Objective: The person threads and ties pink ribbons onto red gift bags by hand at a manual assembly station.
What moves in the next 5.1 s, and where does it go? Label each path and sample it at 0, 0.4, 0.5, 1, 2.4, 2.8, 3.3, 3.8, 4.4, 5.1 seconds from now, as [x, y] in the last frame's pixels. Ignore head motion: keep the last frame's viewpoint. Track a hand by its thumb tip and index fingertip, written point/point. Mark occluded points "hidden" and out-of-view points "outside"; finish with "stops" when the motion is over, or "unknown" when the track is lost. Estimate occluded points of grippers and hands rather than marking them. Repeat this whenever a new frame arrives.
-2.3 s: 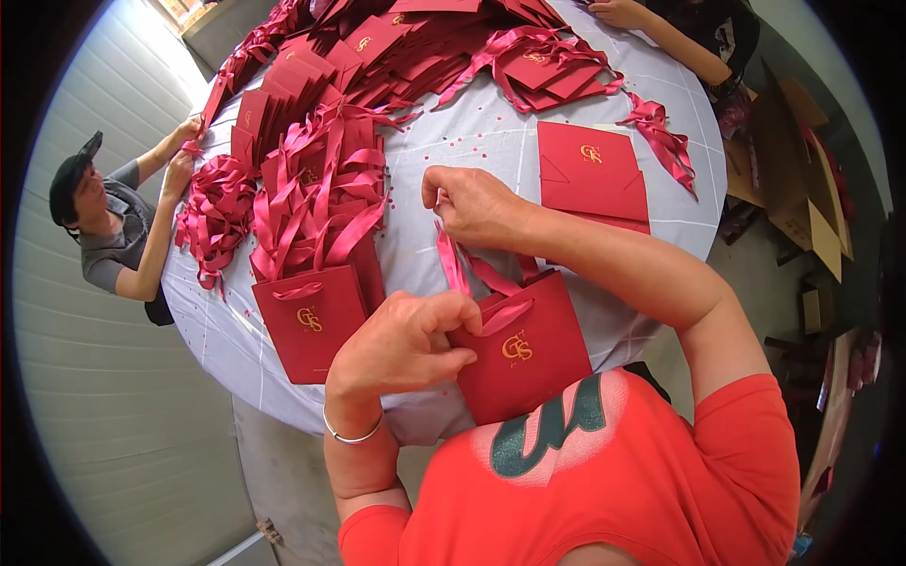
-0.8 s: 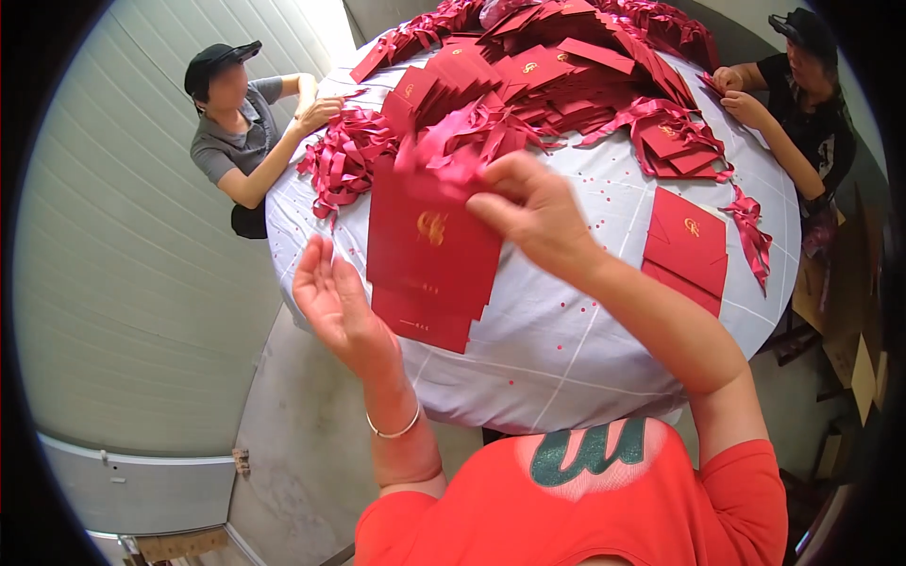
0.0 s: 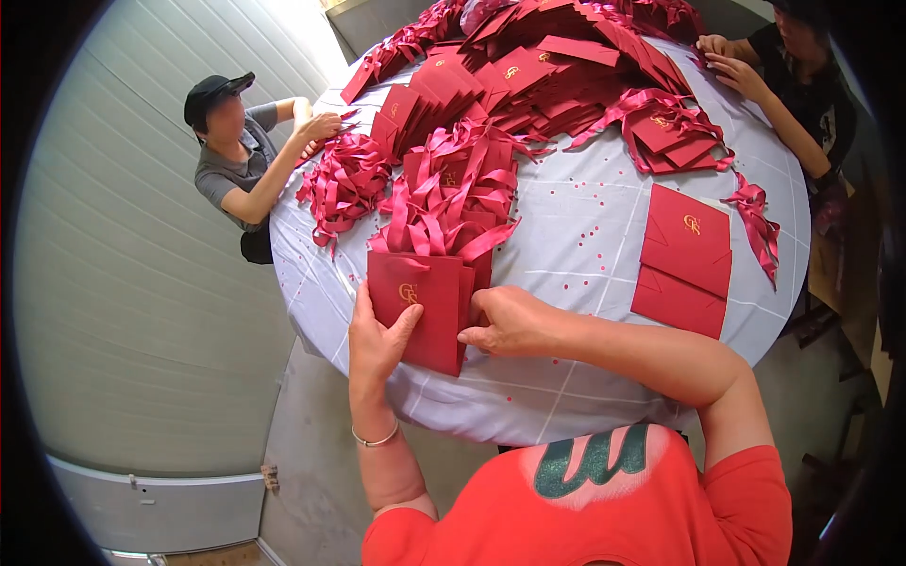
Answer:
red gift bag with pink ribbon handles: [415, 311] [417, 263] stops
flat red gift bag with gold logo: [688, 238] [688, 238] [688, 238] [688, 238] [693, 245] [684, 260] [676, 289] [672, 294] [643, 350] [622, 371]
left hand: [418, 304]/[379, 280] [418, 257]/[388, 237] [422, 260]/[388, 239] [485, 283]/[431, 219] [608, 363]/[629, 319] [612, 366]/[631, 333] [609, 328]/[618, 293] [607, 349]/[628, 320] [605, 323]/[624, 292] [607, 314]/[609, 308]
right hand: [465, 335]/[480, 324] [459, 291]/[471, 283] [471, 304]/[479, 284] [577, 264]/[579, 247] [619, 255]/[629, 237] [668, 254]/[680, 210] [667, 233]/[677, 224] [679, 280]/[695, 247] [654, 314]/[669, 295] [670, 299]/[654, 317]

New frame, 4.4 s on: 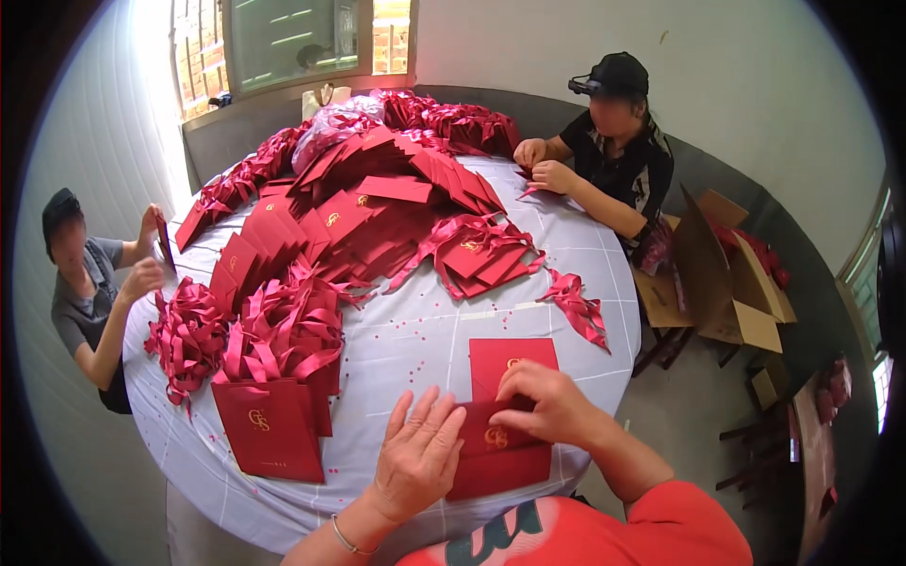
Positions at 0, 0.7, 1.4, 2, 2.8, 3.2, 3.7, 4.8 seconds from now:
flat red gift bag with gold logo: [498, 450] [486, 473] [494, 479] [450, 487] stops
left hand: [454, 442]/[462, 413] [453, 434]/[453, 428] [484, 460]/[463, 453] [443, 452]/[427, 446] [447, 455]/[457, 448] [443, 452]/[459, 442] [442, 451]/[450, 447] [439, 453]/[449, 451]
right hand: [497, 419]/[505, 400] [507, 403]/[499, 421] [506, 385]/[494, 378] [543, 297]/[539, 288] [487, 438]/[478, 430] [476, 452]/[475, 445] [476, 459]/[472, 454] [471, 459]/[468, 454]

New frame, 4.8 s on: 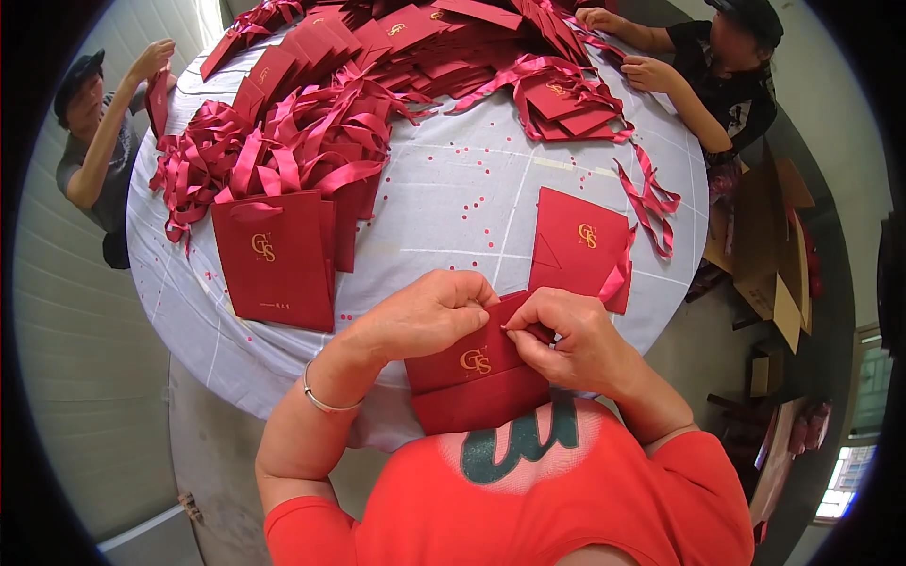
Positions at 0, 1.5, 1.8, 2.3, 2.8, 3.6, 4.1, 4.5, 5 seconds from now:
flat red gift bag with gold logo: [478, 368] [479, 370] [478, 373] [479, 374] [491, 376] [513, 379] [523, 381] [532, 383] [519, 383]
pink satin ribbon: [614, 279] [616, 279] [621, 281] [617, 287] [542, 322] [586, 325] [589, 326] [591, 326] [504, 292]
left hand: [481, 316]/[491, 315] [480, 311]/[495, 309] [480, 307]/[488, 305] [480, 309]/[491, 308] [504, 319]/[495, 309] [514, 335]/[506, 327] [516, 341]/[512, 335] [520, 352]/[521, 355] [512, 345]/[503, 338]
right hand: [518, 332]/[518, 325] [514, 320]/[522, 317] [507, 318]/[517, 317] [507, 313]/[510, 306] [518, 289]/[525, 290] [539, 316]/[539, 313] [533, 323]/[544, 328] [526, 342]/[546, 342] [482, 235]/[485, 239]

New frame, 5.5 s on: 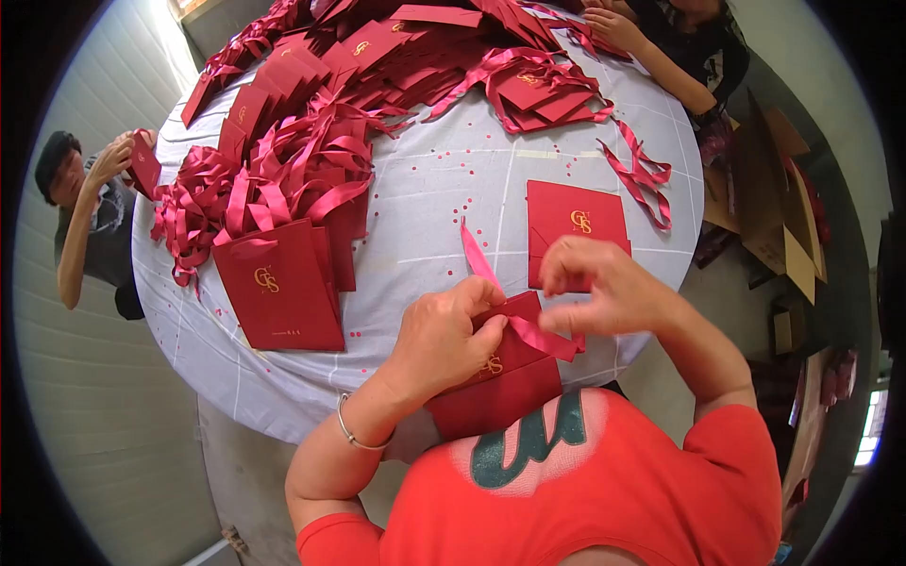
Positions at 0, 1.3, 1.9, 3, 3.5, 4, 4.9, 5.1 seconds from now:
flat red gift bag with gold logo: [498, 372] [497, 368] [496, 368] [488, 366] [484, 374] stops
pink satin ribbon: [527, 331] [529, 337] [529, 348] [465, 280] [463, 280] [454, 282] stops
left hand: [497, 316]/[490, 299] [496, 308]/[490, 299] [495, 309]/[489, 302] [441, 322]/[452, 317] [436, 323]/[449, 326] [428, 327]/[442, 329] stops
right hand: [543, 318]/[554, 294] [582, 420]/[556, 401] [572, 473]/[553, 472] [505, 346]/[505, 332] [477, 343]/[471, 330] [483, 342]/[483, 331] [475, 326]/[478, 322] [473, 327]/[476, 322]

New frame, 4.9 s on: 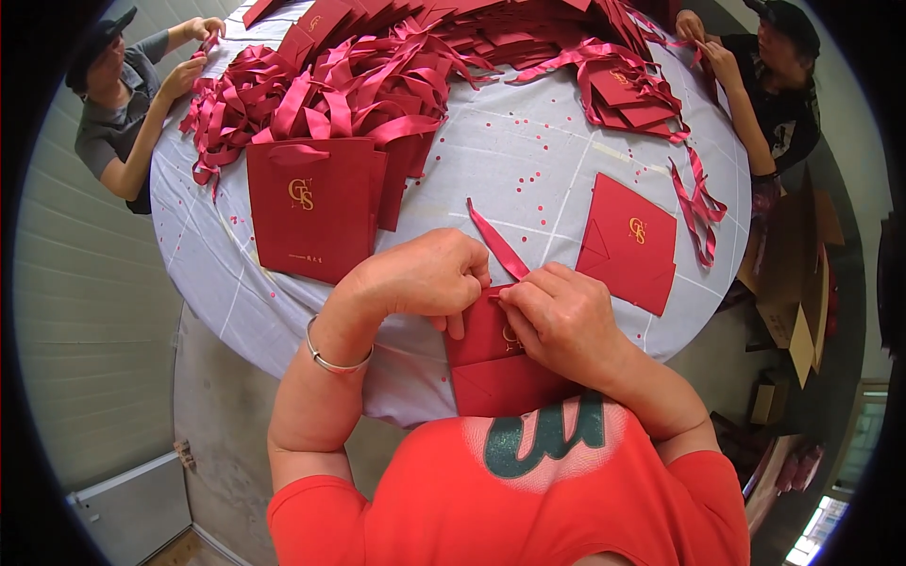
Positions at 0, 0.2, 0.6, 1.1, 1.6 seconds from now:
right hand: [511, 304]/[517, 301] [509, 304]/[515, 301] [503, 301]/[516, 301] [511, 301]/[517, 297] [531, 289]/[537, 282]

